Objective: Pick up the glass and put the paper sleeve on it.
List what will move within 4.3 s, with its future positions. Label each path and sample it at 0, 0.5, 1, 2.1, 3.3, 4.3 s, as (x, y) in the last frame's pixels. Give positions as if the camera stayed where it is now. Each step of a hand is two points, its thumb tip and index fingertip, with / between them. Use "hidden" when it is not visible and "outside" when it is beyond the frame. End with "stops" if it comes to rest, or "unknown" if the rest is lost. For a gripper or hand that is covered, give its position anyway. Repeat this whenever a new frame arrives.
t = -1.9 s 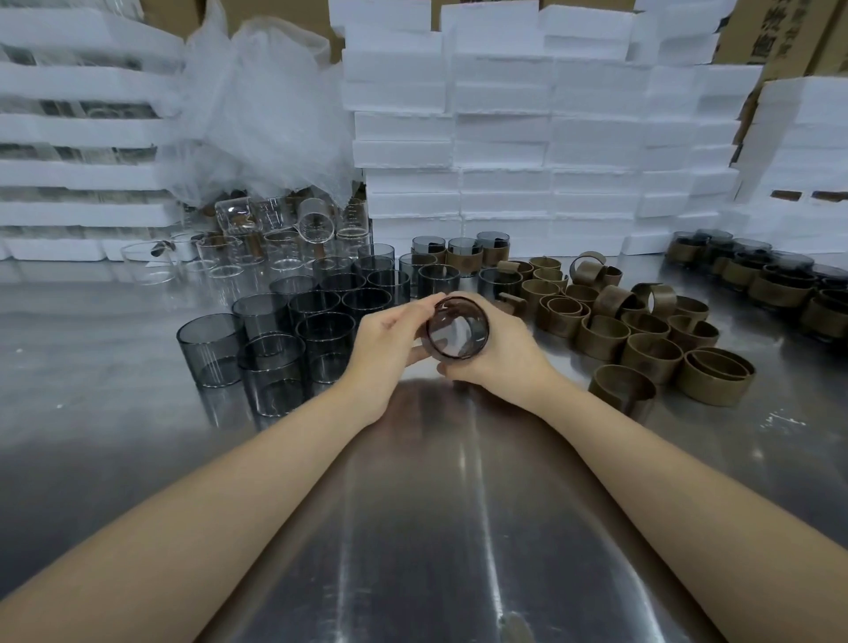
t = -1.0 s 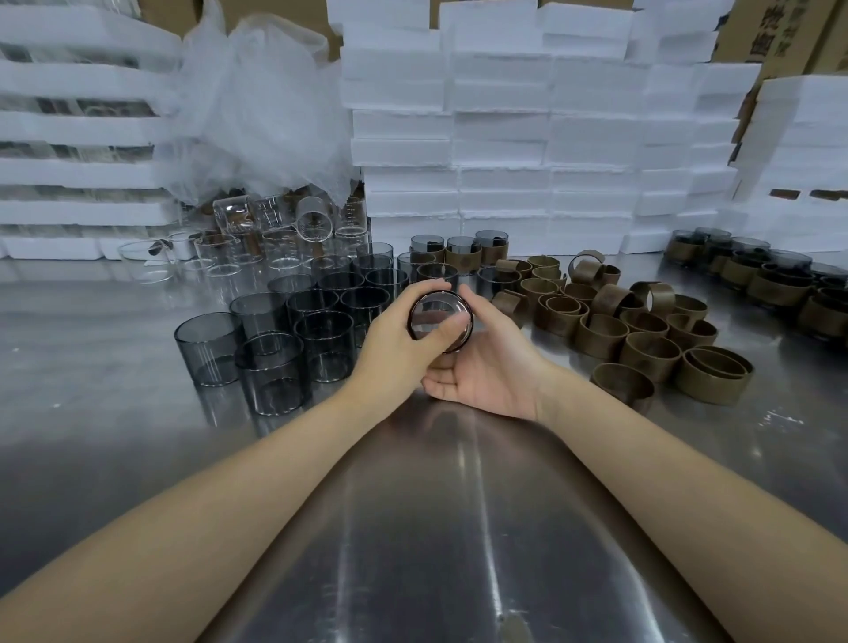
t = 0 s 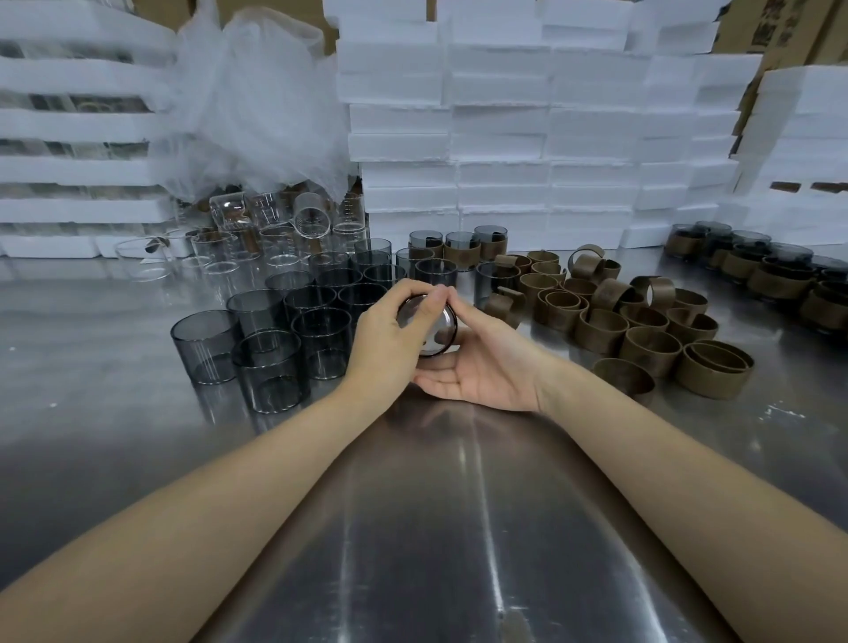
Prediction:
smoky ribbed glass: (429, 325) (440, 312) (442, 315) hidden (426, 309) (446, 315)
left hand: (440, 289)/(449, 295) (473, 332)/(447, 271) (446, 299)/(443, 267) (476, 324)/(451, 260) (447, 295)/(449, 299) (460, 308)/(464, 331)
right hand: (438, 292)/(406, 335) (456, 278)/(407, 329) (454, 281)/(407, 329) (435, 333)/(428, 305) (450, 342)/(450, 258) (431, 347)/(446, 259)

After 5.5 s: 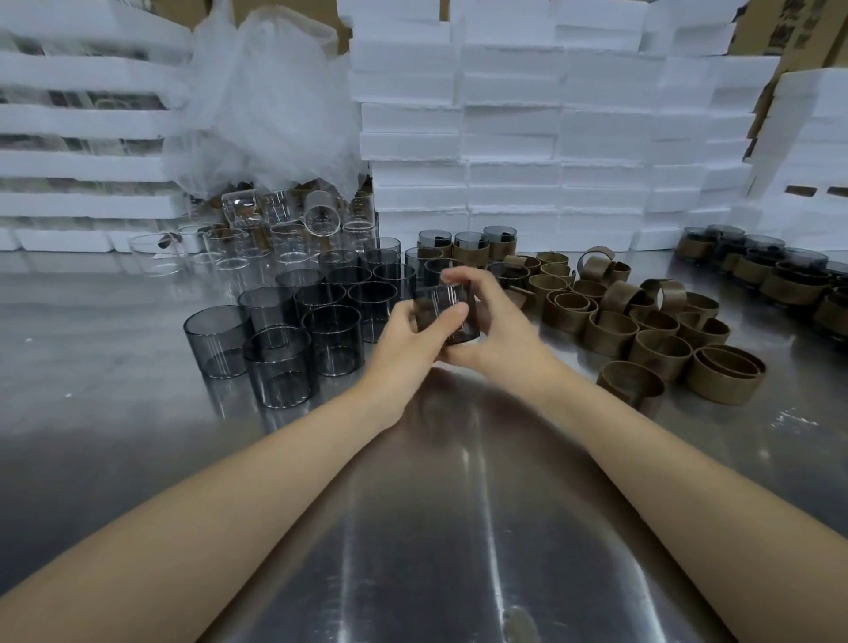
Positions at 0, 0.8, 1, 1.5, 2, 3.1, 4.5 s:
brown paper sleeve: (519, 301) (519, 301) (519, 301) (519, 301) (510, 303) (440, 299) (443, 316)
left hand: (467, 304)/(446, 308) (421, 276)/(445, 287) (425, 279)/(418, 266) (459, 307)/(442, 290) (432, 295)/(446, 297) (441, 309)/(454, 292) (436, 330)/(430, 286)
right hand: (433, 354)/(442, 277) (425, 346)/(432, 279) (419, 345)/(438, 271) (482, 283)/(454, 310) (499, 312)/(490, 312) (435, 333)/(448, 274) (478, 308)/(452, 280)

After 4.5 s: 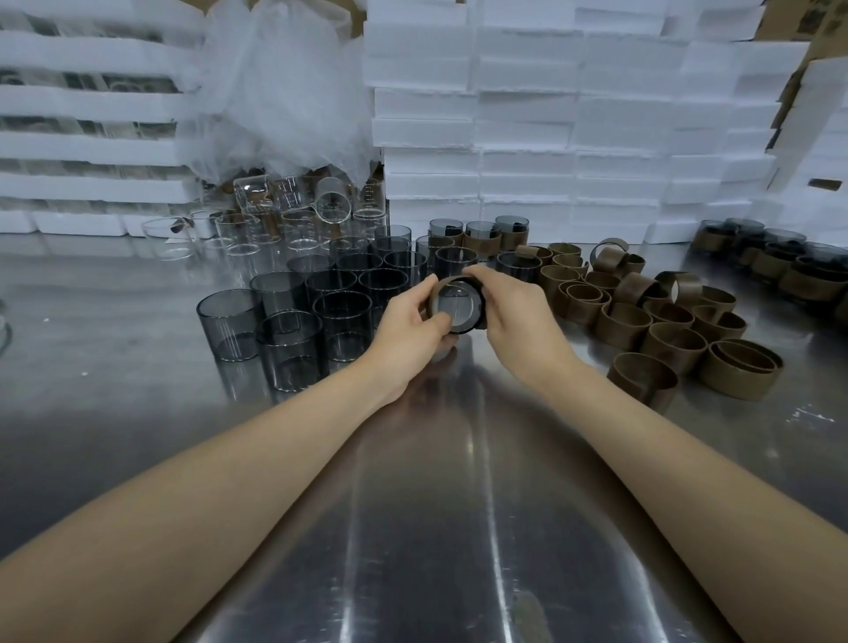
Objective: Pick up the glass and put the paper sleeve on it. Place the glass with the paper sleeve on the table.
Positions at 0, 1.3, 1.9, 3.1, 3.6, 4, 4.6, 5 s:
smoky ribbed glass: (460, 305) (471, 307) (474, 292) (471, 299) (474, 303) (462, 293) (475, 308) (484, 296)
brown paper sleeve: (454, 304) (471, 303) (474, 297) (471, 299) (474, 305) (462, 294) (475, 318) (485, 306)
left hand: (447, 318)/(441, 274) (450, 272)/(476, 285) (446, 269)/(472, 280) (475, 342)/(464, 272) (475, 341)/(466, 274) (471, 333)/(452, 269) (465, 339)/(456, 282) (484, 340)/(465, 283)
right hand: (490, 296)/(464, 268) (491, 268)/(464, 276) (498, 261)/(471, 252) (497, 278)/(459, 280) (505, 281)/(472, 278) (516, 267)/(474, 278) (465, 318)/(496, 275) (518, 304)/(530, 254)

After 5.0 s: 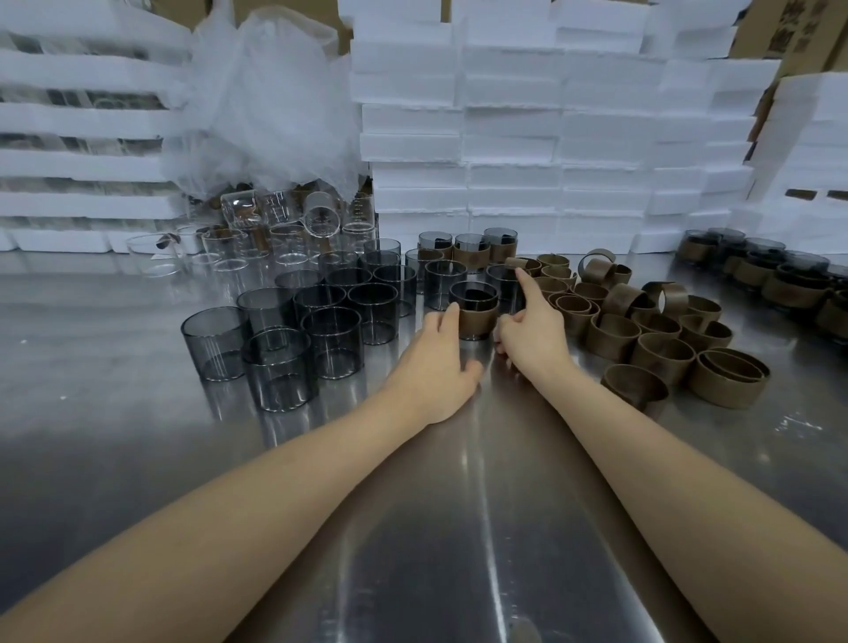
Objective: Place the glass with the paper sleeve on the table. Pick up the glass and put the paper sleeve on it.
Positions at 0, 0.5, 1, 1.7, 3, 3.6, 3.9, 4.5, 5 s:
smoky ribbed glass: (474, 309) (480, 308) (488, 290) (470, 267) (458, 258) stops
brown paper sleeve: (476, 320) (484, 318) (492, 299) (470, 273) (461, 264) stops
smoky ribbed glass: (505, 286) (529, 284) (548, 276) (535, 281) (456, 303) (462, 311) (457, 326) (445, 332) (473, 308)
left hand: (475, 354)/(455, 296) (485, 343)/(481, 311) (496, 342)/(494, 304) (500, 314)/(493, 289) (431, 310)/(430, 295) (432, 297)/(445, 302) (441, 297)/(443, 310) (483, 339)/(440, 307) (462, 334)/(449, 306)
right hand: (509, 316)/(519, 267) (511, 310)/(515, 285) (548, 281)/(548, 279) (532, 285)/(534, 283) (431, 343)/(455, 271) (437, 344)/(452, 279) (451, 360)/(439, 291) (437, 367)/(426, 302) (466, 357)/(453, 303)

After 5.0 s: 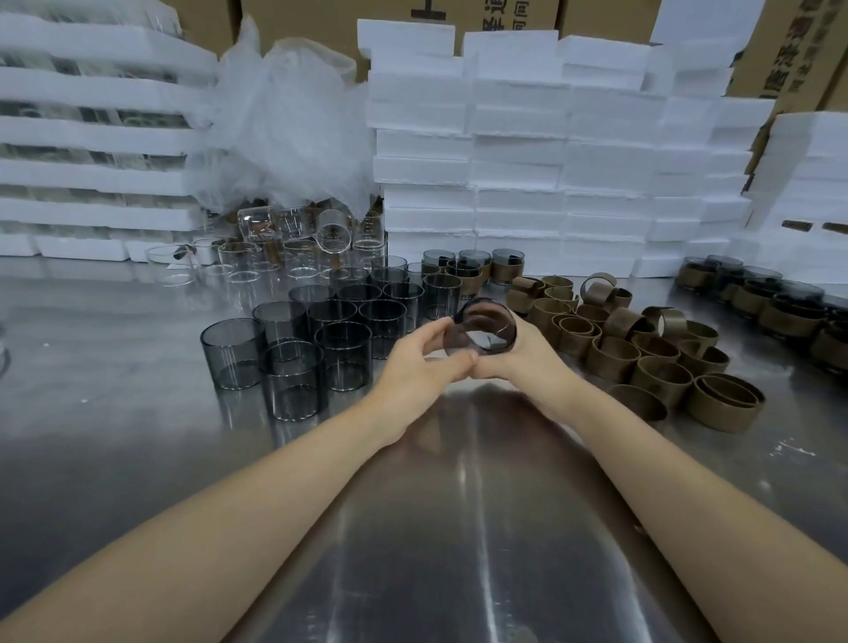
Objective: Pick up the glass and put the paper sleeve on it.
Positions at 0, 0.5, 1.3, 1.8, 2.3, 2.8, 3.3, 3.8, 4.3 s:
smoky ribbed glass: (481, 329) (481, 328) (454, 337) (442, 333) (439, 338) (462, 331) (464, 329) (466, 330) (451, 329)
left hand: (468, 352)/(455, 324) (454, 334)/(457, 317) (481, 346)/(465, 296) (470, 308)/(460, 303) (444, 295)/(456, 308) (494, 349)/(471, 294) (488, 341)/(470, 279) (462, 310)/(463, 282) (412, 313)/(436, 282)
right hand: (471, 374)/(460, 322) (461, 368)/(457, 311) (466, 301)/(424, 338) (457, 308)/(434, 354) (455, 307)/(444, 355) (472, 305)/(442, 350) (472, 305)/(445, 353) (472, 300)/(463, 354) (431, 344)/(451, 330)

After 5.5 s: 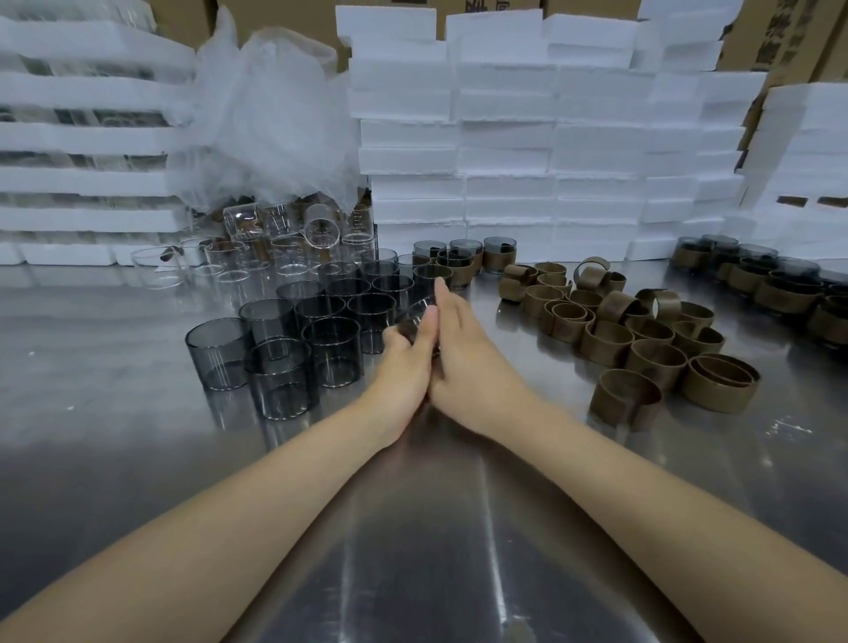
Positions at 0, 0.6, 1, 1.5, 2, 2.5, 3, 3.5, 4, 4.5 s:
smoky ribbed glass: (419, 325) (445, 331) (446, 327) (447, 329) (436, 316) (428, 336) (434, 346) (448, 339) (450, 339) (441, 337)
brown paper sleeve: (568, 318) (568, 318) (568, 318) (568, 318) (568, 318) (568, 318) (568, 318) (568, 318) (545, 312) (525, 302)
left hand: (437, 301)/(427, 328) (443, 312)/(444, 328) (462, 326)/(451, 339) (458, 328)/(451, 343) (456, 306)/(447, 320) (415, 286)/(453, 308) (415, 303)/(442, 284) (439, 312)/(458, 308) (440, 311)/(458, 308) (426, 310)/(448, 305)
right hand: (432, 359)/(443, 275) (419, 364)/(439, 314) (435, 355)/(437, 303) (438, 361)/(455, 369) (427, 355)/(443, 300) (422, 371)/(429, 317) (418, 364)/(428, 297) (492, 286)/(463, 313) (536, 329)/(538, 305) (518, 322)/(515, 301)

